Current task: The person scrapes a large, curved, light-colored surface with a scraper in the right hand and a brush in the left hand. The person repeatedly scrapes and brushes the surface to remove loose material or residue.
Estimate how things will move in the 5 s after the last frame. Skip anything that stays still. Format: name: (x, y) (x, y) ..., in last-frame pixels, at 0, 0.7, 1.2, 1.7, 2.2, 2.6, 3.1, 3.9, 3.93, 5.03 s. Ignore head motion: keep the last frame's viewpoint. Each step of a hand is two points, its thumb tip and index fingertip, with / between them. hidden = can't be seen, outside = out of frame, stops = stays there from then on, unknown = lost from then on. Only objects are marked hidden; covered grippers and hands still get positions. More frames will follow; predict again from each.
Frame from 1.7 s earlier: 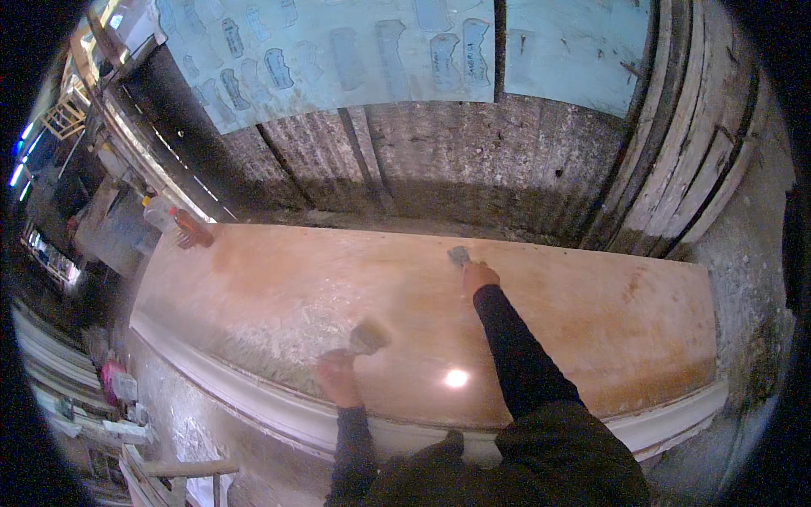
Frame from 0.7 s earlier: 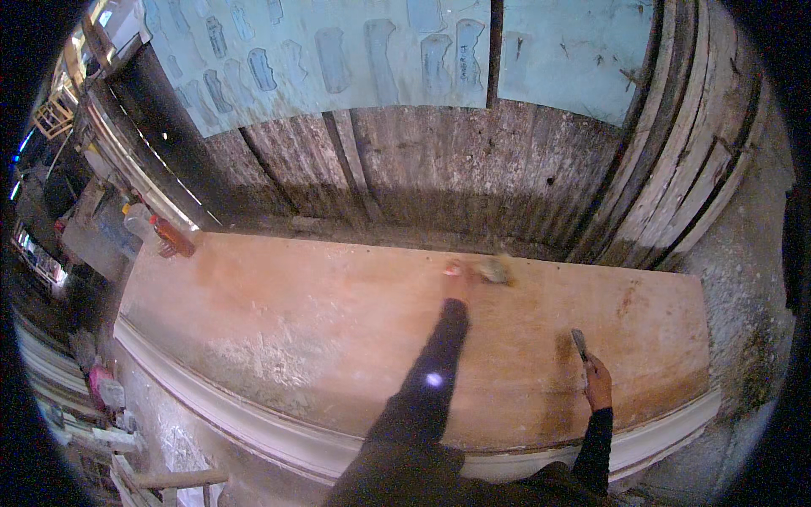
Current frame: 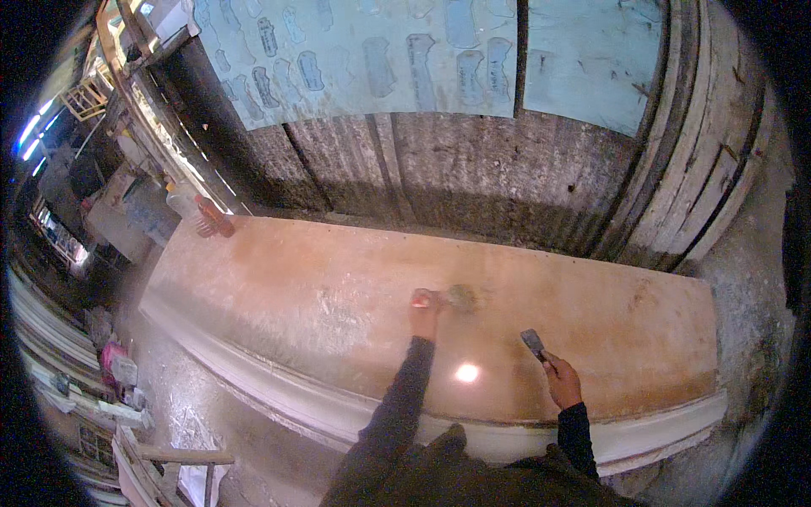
wide paintbrush with red-tipped handle: (454, 299) (444, 352) (291, 338) (303, 355) (228, 336) (227, 339) (220, 330) (207, 323) (207, 324) (229, 337)
metal scraper: (536, 347) (532, 380) (454, 386) (432, 391) (380, 391) (299, 357) (284, 354) (306, 359) (300, 357) (293, 356)
left hand: (435, 295)/(433, 298) (429, 343)/(425, 341) (289, 331)/(288, 332) (293, 345)/(291, 343) (215, 348)/(208, 350) (212, 353)/(205, 353) (208, 341)/(203, 342) (196, 335)/(188, 337) (197, 335)/(189, 337) (217, 346)/(209, 348)
right hand: (549, 366)/(548, 355) (546, 397)/(546, 384) (467, 407)/(470, 392) (453, 397)/(450, 387) (396, 396)/(400, 393) (308, 360)/(316, 358) (287, 358)/(295, 357) (311, 362)/(318, 361) (303, 359)/(310, 358) (298, 361)/(306, 358)

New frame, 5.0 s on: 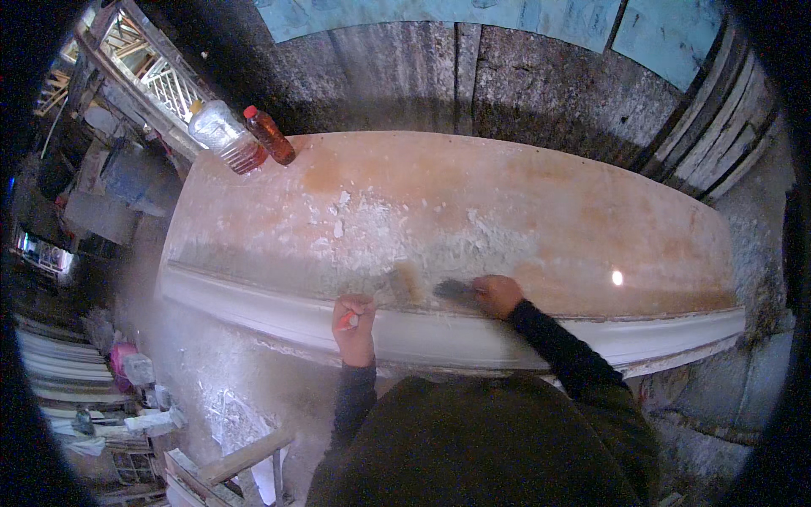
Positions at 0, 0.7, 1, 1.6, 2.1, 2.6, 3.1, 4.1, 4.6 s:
wide paintbrush with red-tipped handle: (393, 288) (369, 268) (381, 276) (386, 289) (505, 265) (355, 261) (383, 302) (398, 310) (347, 316)
metal scraper: (459, 292) (457, 285) (435, 287) (427, 279) (573, 281) (560, 297) (541, 289) (498, 297) (430, 279)
left hand: (371, 307)/(360, 314) (353, 306)/(345, 319) (362, 313)/(353, 326) (367, 325)/(360, 330) (493, 266)/(490, 267) (334, 276)/(328, 282) (368, 326)/(357, 330) (381, 345)/(373, 354) (328, 375)/(320, 374)
right hand: (471, 296)/(475, 290) (466, 292)/(471, 285) (455, 298)/(460, 291) (439, 284)/(447, 275) (588, 295)/(592, 293) (576, 300)/(580, 294) (556, 294)/(562, 287) (514, 303)/(513, 296) (455, 284)/(451, 281)

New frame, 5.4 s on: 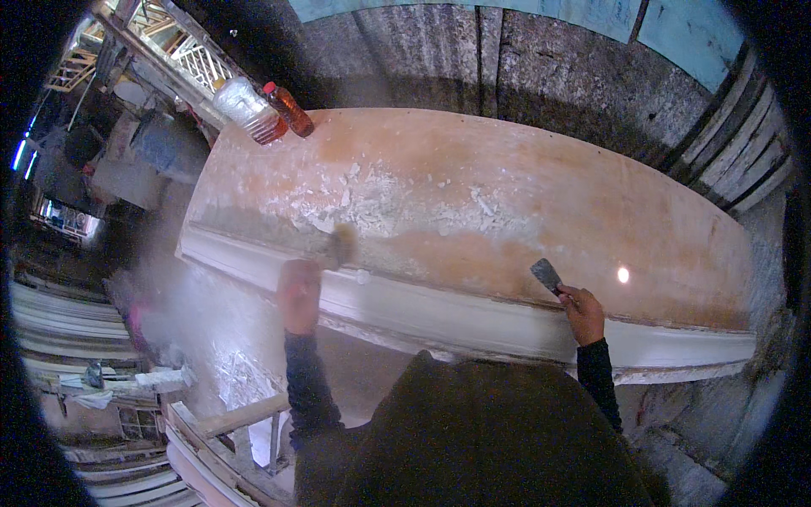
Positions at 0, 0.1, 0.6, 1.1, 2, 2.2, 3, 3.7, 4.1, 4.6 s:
wide paintbrush with red-tipped handle: (333, 251) (380, 273) (342, 262) (365, 247) (342, 200) (358, 210) (406, 244) (413, 244) (418, 246) (424, 240)
metal scraper: (550, 279) (530, 286) (505, 294) (528, 276) (568, 244) (493, 223) (522, 244) (539, 249) (463, 243) (481, 271)
left hand: (321, 276)/(321, 273) (349, 292)/(346, 290) (322, 283)/(318, 283) (360, 261)/(362, 256) (324, 214)/(317, 215) (332, 230)/(323, 233) (388, 262)/(375, 266) (389, 267)/(379, 271) (389, 266)/(374, 274) (397, 259)/(384, 265)
right hand: (563, 300)/(563, 290) (548, 305)/(547, 296) (525, 313)/(523, 300) (539, 306)/(544, 288) (582, 253)/(580, 243) (505, 230)/(504, 221) (540, 258)/(539, 246) (552, 262)/(550, 250) (481, 251)/(482, 247) (500, 279)/(501, 276)

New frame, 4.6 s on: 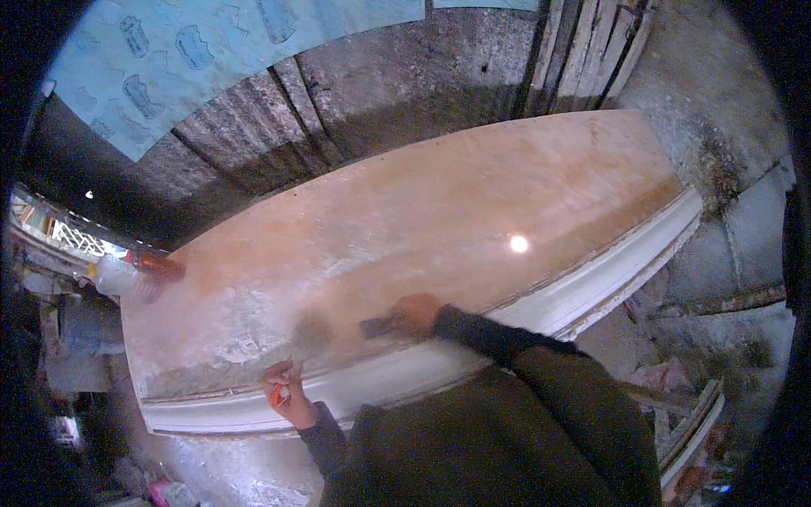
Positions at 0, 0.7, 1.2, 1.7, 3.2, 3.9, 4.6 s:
wide paintbrush with red-tipped handle: (305, 341) (381, 258) (316, 291) (278, 332) (313, 315) (409, 231) (287, 297)
metal scraper: (379, 327) (493, 237) (459, 249) (450, 241) (410, 248) (456, 219) (453, 220)
left hand: (294, 369)/(286, 380) (365, 265)/(364, 266) (302, 299)/(303, 297) (281, 328)/(276, 328) (306, 337)/(302, 345) (399, 243)/(396, 243) (271, 310)/(269, 316)
right hand: (399, 324)/(401, 319) (509, 245)/(514, 242) (480, 256)/(483, 247) (468, 245)/(469, 236) (433, 267)/(419, 253) (475, 234)/(468, 221) (471, 226)/(468, 213)

